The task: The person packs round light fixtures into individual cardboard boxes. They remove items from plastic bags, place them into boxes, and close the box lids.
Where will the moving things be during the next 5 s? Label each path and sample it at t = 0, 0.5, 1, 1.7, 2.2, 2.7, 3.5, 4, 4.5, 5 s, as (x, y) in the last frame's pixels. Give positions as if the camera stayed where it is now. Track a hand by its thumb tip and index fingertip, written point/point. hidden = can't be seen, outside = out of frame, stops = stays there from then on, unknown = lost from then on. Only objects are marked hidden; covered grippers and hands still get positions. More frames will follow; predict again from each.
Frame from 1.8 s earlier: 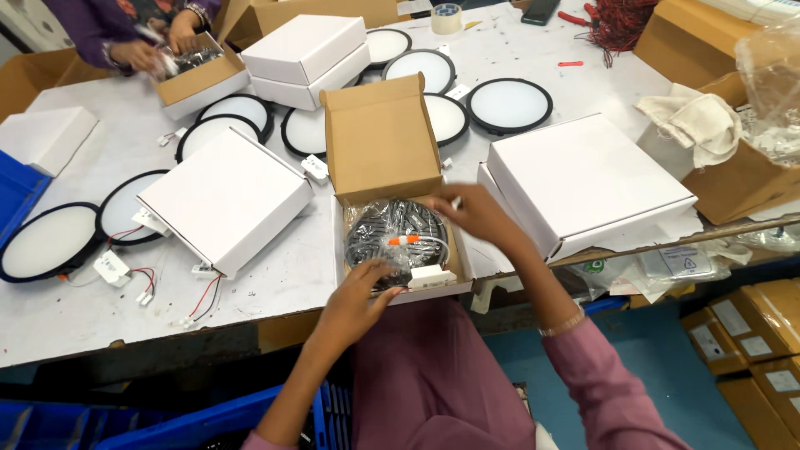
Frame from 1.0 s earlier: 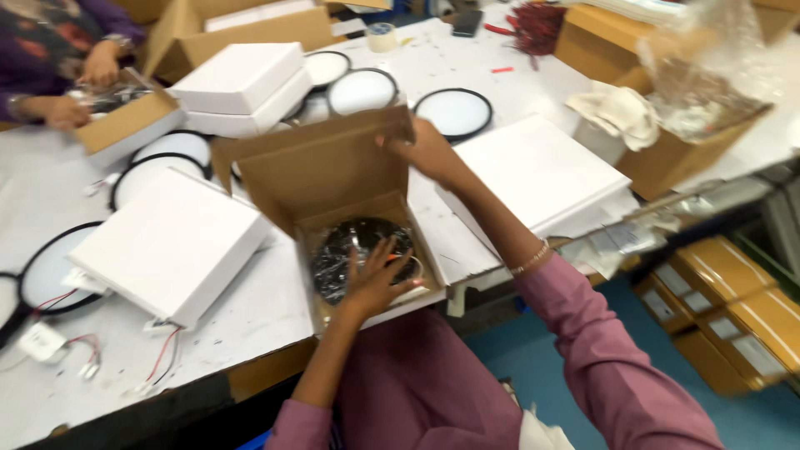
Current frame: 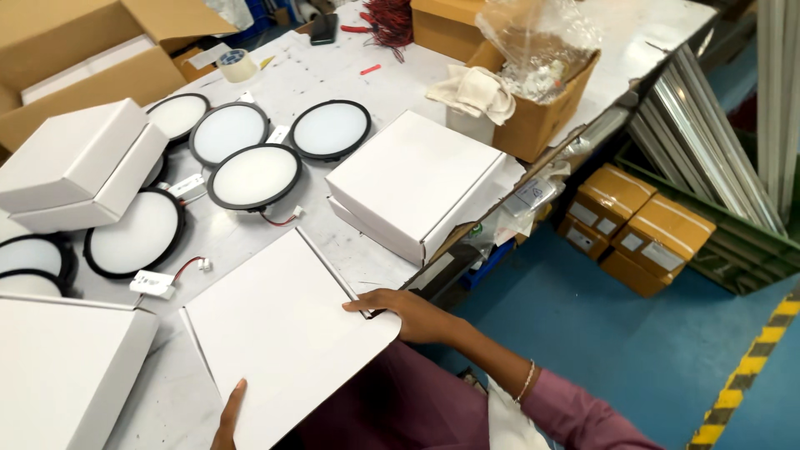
white cardboard box with hinged lid: (285, 331) (240, 347) (201, 282) (208, 280) (199, 287) (201, 291) (203, 298) (209, 308) (269, 380) (316, 325)
left hand: (264, 416)/(246, 383) (199, 372)/(174, 354) (128, 344)/(98, 314) (98, 330)/(71, 312) (97, 326)/(72, 309) (33, 313)/(38, 319) (59, 348)/(27, 320) (146, 365)/(87, 333) outside/(150, 445) outside/(145, 431)
right hand: (366, 334)/(345, 304) (333, 251)/(317, 228) (243, 177)/(264, 189) (331, 155)/(337, 138) (211, 225)/(195, 169) (241, 199)/(234, 190) (247, 205)/(236, 194) (258, 217)/(241, 218) (364, 286)/(338, 287) (393, 295)/(387, 293)

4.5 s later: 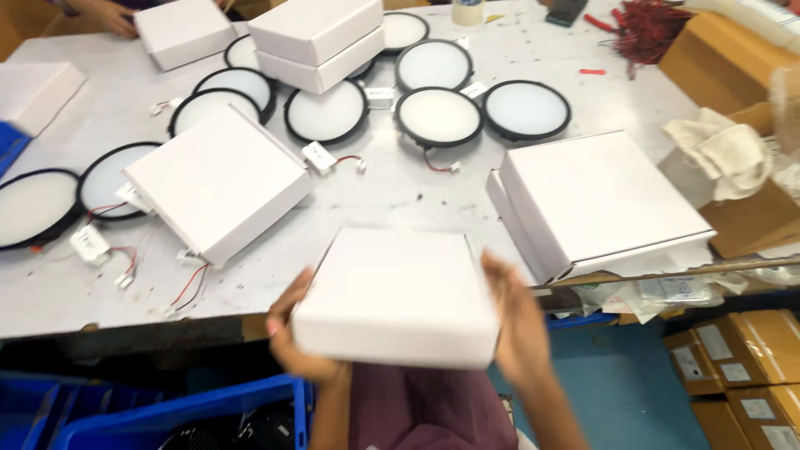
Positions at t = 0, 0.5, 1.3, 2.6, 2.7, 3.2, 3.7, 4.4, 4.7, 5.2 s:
white cardboard box with hinged lid: (398, 297) (444, 279) (639, 160) (604, 173) stops
white cardboard box with hinged lid: (219, 184) (219, 184) (214, 185) (390, 288) (392, 287) (387, 273) (392, 256) (407, 241) stops
clear plastic bag: hidden hidden hidden hidden hidden (385, 276) (385, 276) (404, 308) (397, 297) (344, 282)
left hand: (278, 319)/(305, 287) (292, 317)/(312, 275) (207, 245)/(190, 250) (330, 332)/(320, 325) (327, 325)/(309, 324) (303, 243)/(237, 212) (387, 201)/(369, 181) (392, 291)/(397, 257) (278, 256)/(280, 235) (279, 360)/(233, 342)
right hand: (518, 274)/(487, 260) (531, 297)/(518, 292) (683, 189)/(665, 188) (440, 294)/(469, 260) (452, 286)/(470, 259) (462, 296)/(463, 261) (468, 291)/(468, 265) (485, 263)/(488, 256) (546, 241)/(542, 258) (281, 400)/(275, 338)

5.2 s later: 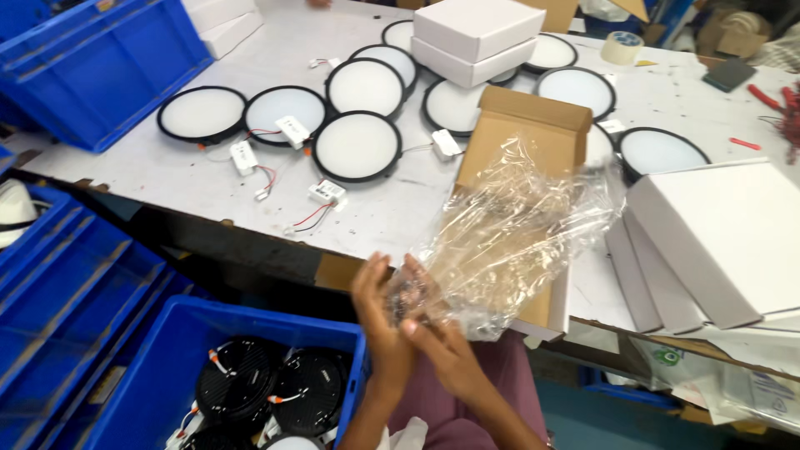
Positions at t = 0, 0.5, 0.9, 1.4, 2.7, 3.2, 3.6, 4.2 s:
clear plastic bag: (500, 244) (266, 258) (239, 332) (201, 278) (323, 235) (389, 196) (396, 233) (415, 222)
round white light fixture with black rim: (356, 146) (356, 146) (355, 158) (346, 168) (407, 245) (410, 231) (393, 222) (415, 208)
left hand: (416, 293)/(387, 262) (232, 325)/(223, 309) (176, 380)/(180, 371) (163, 310)/(157, 315) (420, 277)/(405, 289) (458, 299)/(440, 311) (519, 358)/(503, 354) (441, 283)/(374, 251)
right hand: (411, 326)/(414, 274) (391, 179)/(386, 186) (377, 155)/(403, 152) (376, 162)/(379, 177) (465, 214)/(454, 228) (478, 232)/(458, 235) (456, 274)/(461, 242) (485, 256)/(466, 241)

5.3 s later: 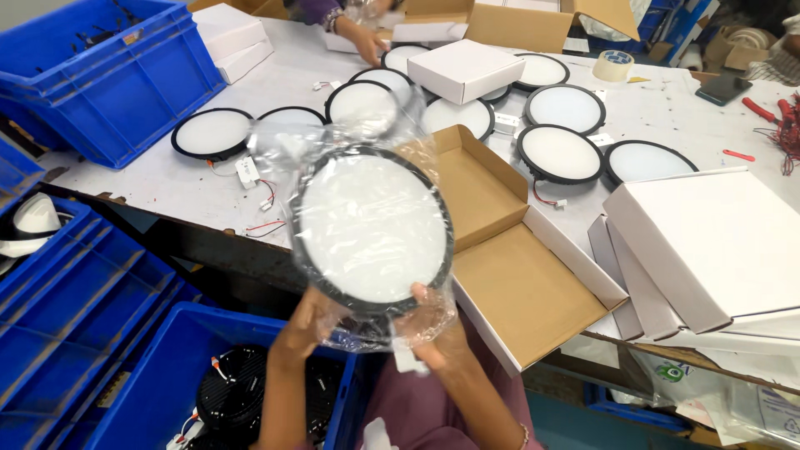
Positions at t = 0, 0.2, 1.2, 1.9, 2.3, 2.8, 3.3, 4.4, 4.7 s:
white cardboard box with hinged lid: (519, 256) (519, 256) (519, 256) (519, 256) (469, 254) (451, 222) (451, 222) (451, 222) (446, 228)
clear plastic bag: (362, 225) (347, 239) (397, 244) (618, 217) (518, 232) (446, 231) (450, 241) (441, 244) (434, 241)
round white light fixture with black rim: (371, 230) (357, 240) (408, 263) (616, 229) (522, 238) (446, 236) (447, 244) (438, 246) (433, 245)
left hand: (325, 334)/(330, 265) (305, 318)/(324, 264) (420, 363)/(422, 327) (512, 394)/(518, 328) (442, 345)/(449, 329) (458, 268)/(465, 233) (466, 290)/(476, 285) (468, 298)/(465, 286) (456, 294)/(476, 268)
right hand: (419, 291)/(411, 268) (404, 304)/(398, 285) (444, 310)/(441, 289) (585, 332)/(589, 309) (543, 287)/(556, 255) (455, 290)/(460, 250) (513, 331)/(479, 321) (488, 270)/(489, 277) (493, 188)/(506, 185)

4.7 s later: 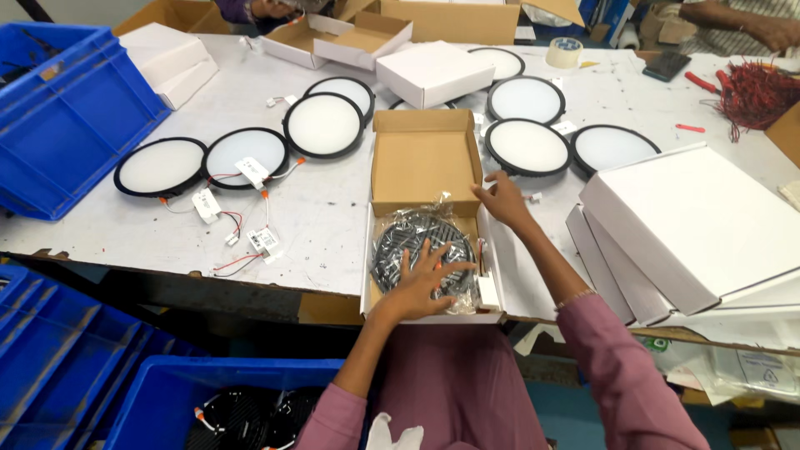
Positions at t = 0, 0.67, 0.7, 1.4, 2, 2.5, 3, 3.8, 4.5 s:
white cardboard box with hinged lid: (431, 235) (437, 231) (438, 231) (448, 255) (447, 261) (454, 262) (455, 257) (458, 259) (449, 273)
left hand: (453, 305)/(470, 275) (433, 265)/(443, 251) (422, 257)/(430, 245) (382, 305)/(390, 255) (447, 352)/(443, 327) (517, 321)/(500, 299) (509, 313)/(490, 297) (516, 317)/(499, 292) (382, 346)/(387, 284)
right hand: (472, 188)/(484, 184) (502, 165)/(501, 134) (504, 174)/(502, 143) (548, 292)/(504, 239) (508, 298)/(494, 269) (531, 284)/(508, 258) (535, 278)/(514, 252) (534, 272)/(520, 250) (531, 322)/(515, 280)

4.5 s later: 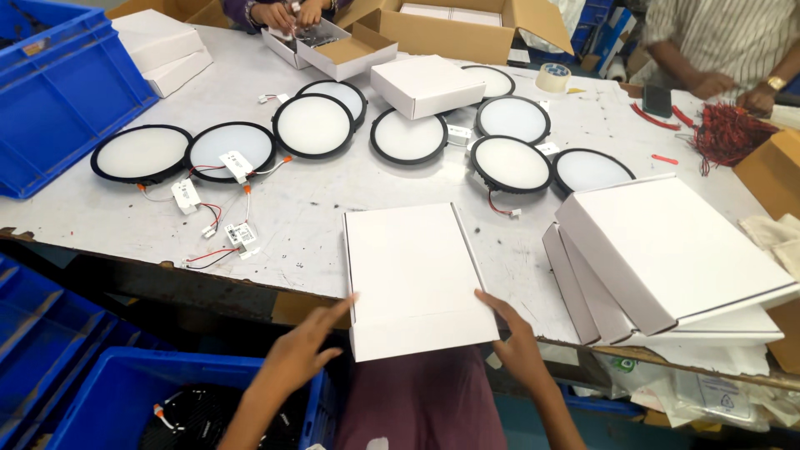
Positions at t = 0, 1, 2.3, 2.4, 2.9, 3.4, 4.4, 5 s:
white cardboard box with hinged lid: (415, 281) (447, 236) (446, 241) (447, 239) (440, 251) (416, 316) (710, 225) (642, 207)
left hand: (342, 350)/(352, 288) (394, 222)/(386, 192) (378, 199)/(355, 214) (386, 205)/(363, 202) (394, 248)/(399, 228) (321, 307)/(328, 300) (315, 255)/(313, 251) (312, 255)/(316, 254)
right hand: (493, 336)/(480, 294) (541, 197)/(553, 228) (534, 206)/(544, 223) (533, 207)/(544, 209) (541, 249)/(529, 234) (518, 316)/(487, 309) (726, 265)/(793, 276) (419, 137)/(423, 94)

